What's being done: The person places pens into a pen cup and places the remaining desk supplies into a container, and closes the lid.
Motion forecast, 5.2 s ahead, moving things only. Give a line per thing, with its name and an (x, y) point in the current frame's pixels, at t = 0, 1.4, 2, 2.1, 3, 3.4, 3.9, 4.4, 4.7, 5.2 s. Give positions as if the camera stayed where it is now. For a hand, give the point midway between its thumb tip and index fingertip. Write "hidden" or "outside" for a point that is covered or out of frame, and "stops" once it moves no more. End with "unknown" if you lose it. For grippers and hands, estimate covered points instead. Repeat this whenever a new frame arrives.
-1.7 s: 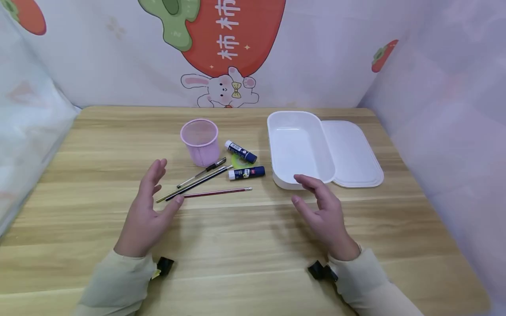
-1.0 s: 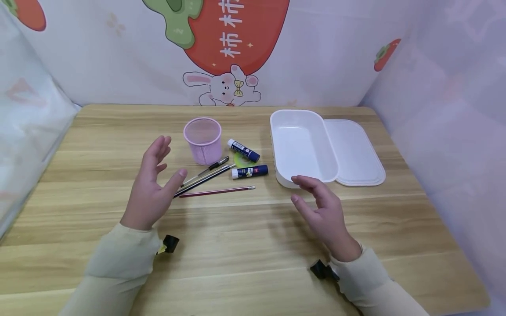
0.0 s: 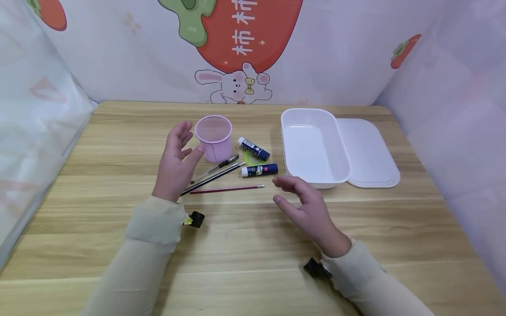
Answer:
left hand: (194, 132) (201, 125) (203, 127) stops
right hand: (276, 189) (256, 188) (259, 186) (259, 186) (260, 185) (258, 188) (260, 193) (259, 193) (257, 193) (253, 186)

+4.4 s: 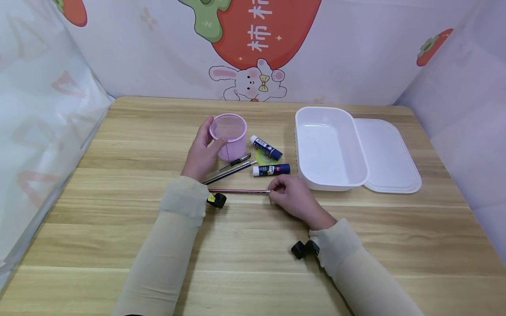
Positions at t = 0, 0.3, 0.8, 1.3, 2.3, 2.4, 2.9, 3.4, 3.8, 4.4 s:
red pencil: (241, 191) (241, 193) (244, 189) (244, 184) (263, 170) (263, 169) (268, 160) (265, 147) (265, 137) (265, 123)
right hand: (270, 193) (267, 193) (264, 186) (268, 177) (292, 160) (293, 159) (298, 153) (297, 139) (299, 129) (292, 114)

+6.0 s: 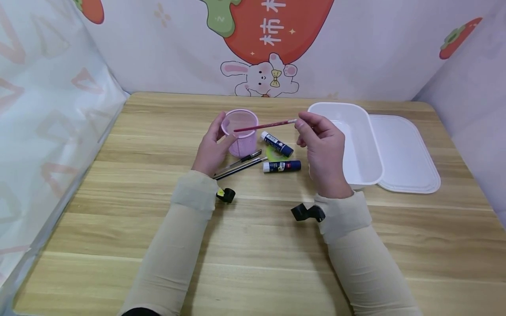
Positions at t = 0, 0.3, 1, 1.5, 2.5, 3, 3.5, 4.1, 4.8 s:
red pencil: (266, 126) (255, 119) stops
right hand: (299, 116) (299, 116) (296, 119) (280, 131) (252, 153) (240, 166) (237, 169) stops

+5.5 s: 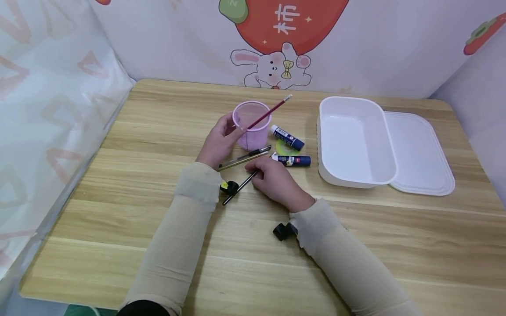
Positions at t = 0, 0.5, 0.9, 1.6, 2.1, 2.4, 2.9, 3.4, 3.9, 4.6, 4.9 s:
dark blue striped pencil: (251, 178) (250, 181) (250, 182) (250, 181) (252, 164) (260, 147) (273, 139) (270, 140) (280, 135) (299, 126) (302, 124)
right hand: (249, 174) (248, 182) (249, 183) (249, 180) (250, 163) (260, 151) (269, 142) (268, 143) (274, 139) (288, 126) (292, 124)

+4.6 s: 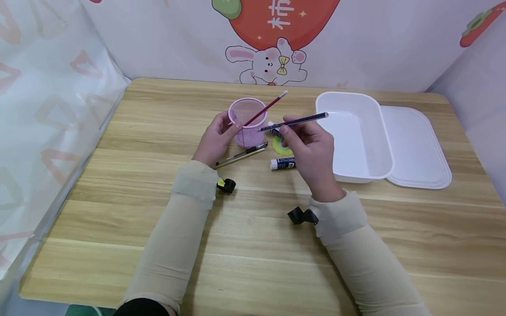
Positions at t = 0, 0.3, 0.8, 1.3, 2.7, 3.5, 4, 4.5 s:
dark blue striped pencil: (294, 122) (297, 120) (293, 122) (289, 122) (261, 121) stops
right hand: (283, 123) (287, 120) (284, 121) (286, 120) (269, 133) (261, 136) (259, 145) (258, 149)

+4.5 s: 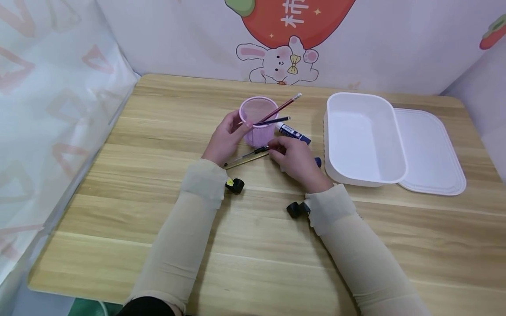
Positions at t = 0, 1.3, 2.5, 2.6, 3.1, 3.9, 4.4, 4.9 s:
gold pencil: (247, 161) (251, 165) (254, 162) (254, 161) (254, 162) (256, 162) (260, 154) (263, 150)
right hand: (268, 149) (270, 155) (270, 160) (269, 160) (271, 160) (271, 158) (272, 152) (276, 146)

